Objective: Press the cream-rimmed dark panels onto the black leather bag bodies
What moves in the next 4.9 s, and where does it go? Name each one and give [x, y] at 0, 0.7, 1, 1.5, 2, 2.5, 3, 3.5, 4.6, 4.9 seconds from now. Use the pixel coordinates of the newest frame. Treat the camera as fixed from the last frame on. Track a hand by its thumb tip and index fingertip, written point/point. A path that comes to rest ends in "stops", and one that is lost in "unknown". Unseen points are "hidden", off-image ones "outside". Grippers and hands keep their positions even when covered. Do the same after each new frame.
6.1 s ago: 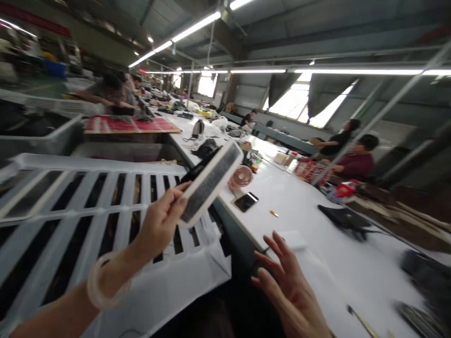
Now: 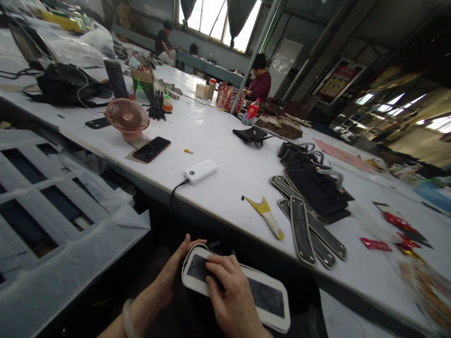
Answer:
black leather bag body: [208, 302] [222, 305] [220, 304] [220, 304] [212, 308] [207, 308] [203, 314] [213, 315] [224, 311] [237, 320]
left hand: [193, 236]/[206, 244] [207, 264]/[207, 246] [208, 264]/[209, 246] [207, 264]/[208, 245] [195, 252]/[200, 234] [191, 244]/[205, 257] [188, 247]/[203, 256] [186, 250]/[200, 256] [196, 256]/[199, 249] [196, 256]/[196, 246]
right hand: [214, 278]/[203, 270] [237, 264]/[230, 256] [226, 260]/[224, 266] [226, 248]/[223, 255] [213, 276]/[201, 264] [210, 281]/[197, 268] [197, 277]/[192, 274] [195, 268]/[192, 272] [196, 271]/[189, 268] [199, 271]/[194, 258]

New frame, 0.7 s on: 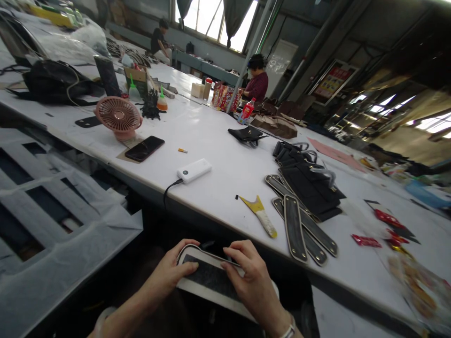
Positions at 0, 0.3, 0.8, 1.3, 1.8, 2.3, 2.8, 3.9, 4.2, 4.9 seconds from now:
black leather bag body: [211, 305] [210, 304] [210, 304] [202, 308] [197, 309] [193, 315] [203, 315] [213, 311] [227, 319] [212, 302]
cream-rimmed dark panel insert: [227, 284] [227, 283] [229, 282] [230, 287] [229, 286] [229, 289] [231, 288] [232, 290] [232, 285] [238, 290]
left hand: [197, 264]/[199, 246] [199, 264]/[200, 246] [197, 264]/[199, 245] [186, 252]/[191, 234] [183, 245]/[197, 257] [179, 248]/[195, 257] [177, 250]/[192, 256] [186, 257]/[190, 250] [186, 257]/[188, 246] outside/[289, 312]
right hand: [228, 263]/[221, 255] [217, 259]/[215, 266] [218, 247]/[214, 255] [204, 276]/[191, 265] [200, 281]/[187, 268] [187, 277]/[182, 275] [185, 268]/[182, 272] [187, 271]/[178, 268] [189, 271]/[184, 258] [262, 287]/[244, 279]

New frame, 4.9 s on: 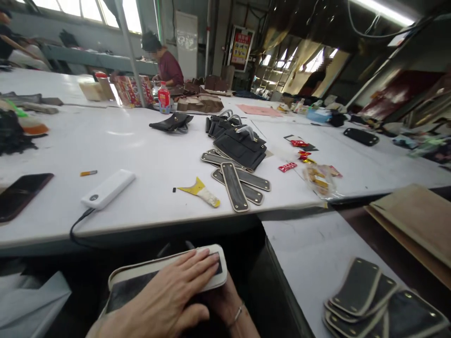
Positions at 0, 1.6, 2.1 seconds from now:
cream-rimmed dark panel insert: [168, 284] [173, 272] [172, 277]
left hand: [199, 312]/[218, 267] [215, 300]/[227, 263] [212, 295]/[227, 264]

